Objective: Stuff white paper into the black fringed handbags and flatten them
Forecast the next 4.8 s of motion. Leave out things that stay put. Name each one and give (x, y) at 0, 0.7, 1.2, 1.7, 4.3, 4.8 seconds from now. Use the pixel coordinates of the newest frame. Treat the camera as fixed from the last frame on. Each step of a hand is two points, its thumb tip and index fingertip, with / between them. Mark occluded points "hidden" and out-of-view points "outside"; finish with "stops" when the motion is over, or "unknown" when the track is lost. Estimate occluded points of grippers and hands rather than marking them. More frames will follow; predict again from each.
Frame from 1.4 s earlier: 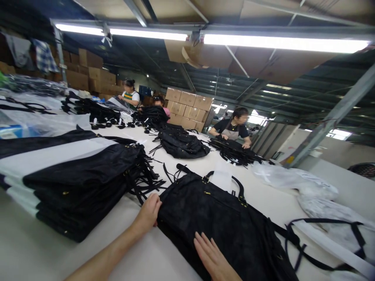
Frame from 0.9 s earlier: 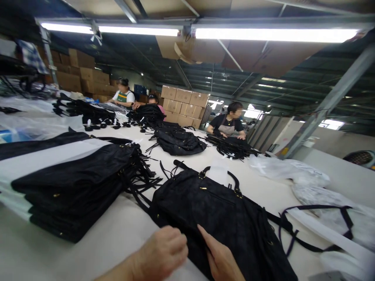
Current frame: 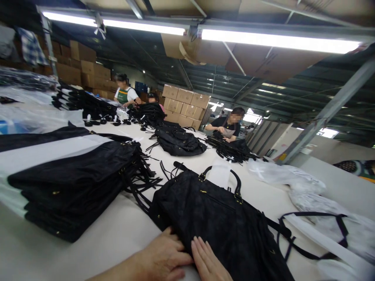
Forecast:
black fringed handbag: (214, 228) (209, 221) (209, 219) (201, 204) (207, 205) (207, 205)
left hand: (185, 275)/(192, 265) (205, 279)/(207, 231) (203, 278)/(204, 232) (167, 232)/(171, 243) unknown
right hand: (205, 262)/(190, 245) (219, 227)/(207, 217) (201, 226)/(202, 210) (167, 215)/(167, 204) unknown

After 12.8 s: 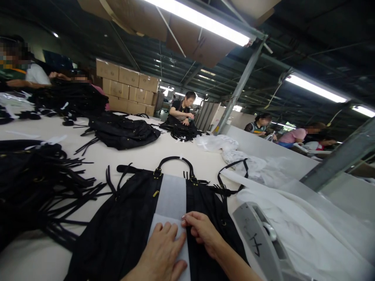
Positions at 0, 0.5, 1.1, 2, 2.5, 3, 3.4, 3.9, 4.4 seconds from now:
white paper strip: (171, 215) (171, 215) (171, 214) (171, 215) (173, 216) (169, 218) (172, 206) (172, 204) (172, 209)
piece of clear tape: hidden hidden hidden hidden outside (217, 238) (157, 213) (156, 217) (159, 214)
left hand: (185, 265)/(186, 235) (188, 261)/(186, 239) (188, 263)/(187, 239) (182, 256)/(189, 238) (182, 255)/(187, 236) (183, 264)/(181, 239) (184, 255)/(179, 243) (181, 251)/(181, 245) (182, 253)/(181, 252)
right hand: (184, 217)/(184, 221) (183, 216)/(184, 219) (181, 225)/(185, 204) (302, 241)/(308, 259) (326, 279)/outside unknown

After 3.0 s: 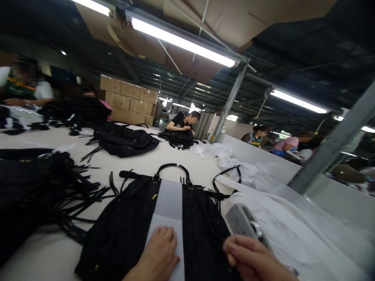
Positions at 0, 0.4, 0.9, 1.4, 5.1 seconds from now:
black fringed handbag: (161, 230) (161, 230) (161, 230) (161, 230) (169, 217)
white paper strip: (168, 217) (170, 208) (170, 206) (170, 211) (169, 216)
piece of clear tape: (209, 232) (157, 211) (156, 215) (159, 214) hidden
left hand: (179, 256)/(178, 236) (181, 253)/(177, 243) (178, 248)/(179, 243) (179, 249)/(178, 249) (102, 251)/(99, 244)

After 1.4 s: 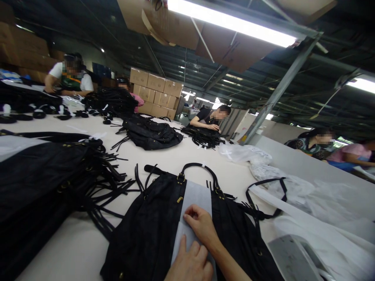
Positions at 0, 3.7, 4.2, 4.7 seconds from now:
black fringed handbag: (189, 234) (199, 231) (198, 250) (197, 243)
white paper strip: (196, 219) (199, 230) (199, 246) (198, 239)
left hand: (209, 272)/(206, 270) (126, 254)/(123, 245) (138, 257)/(149, 238) unknown

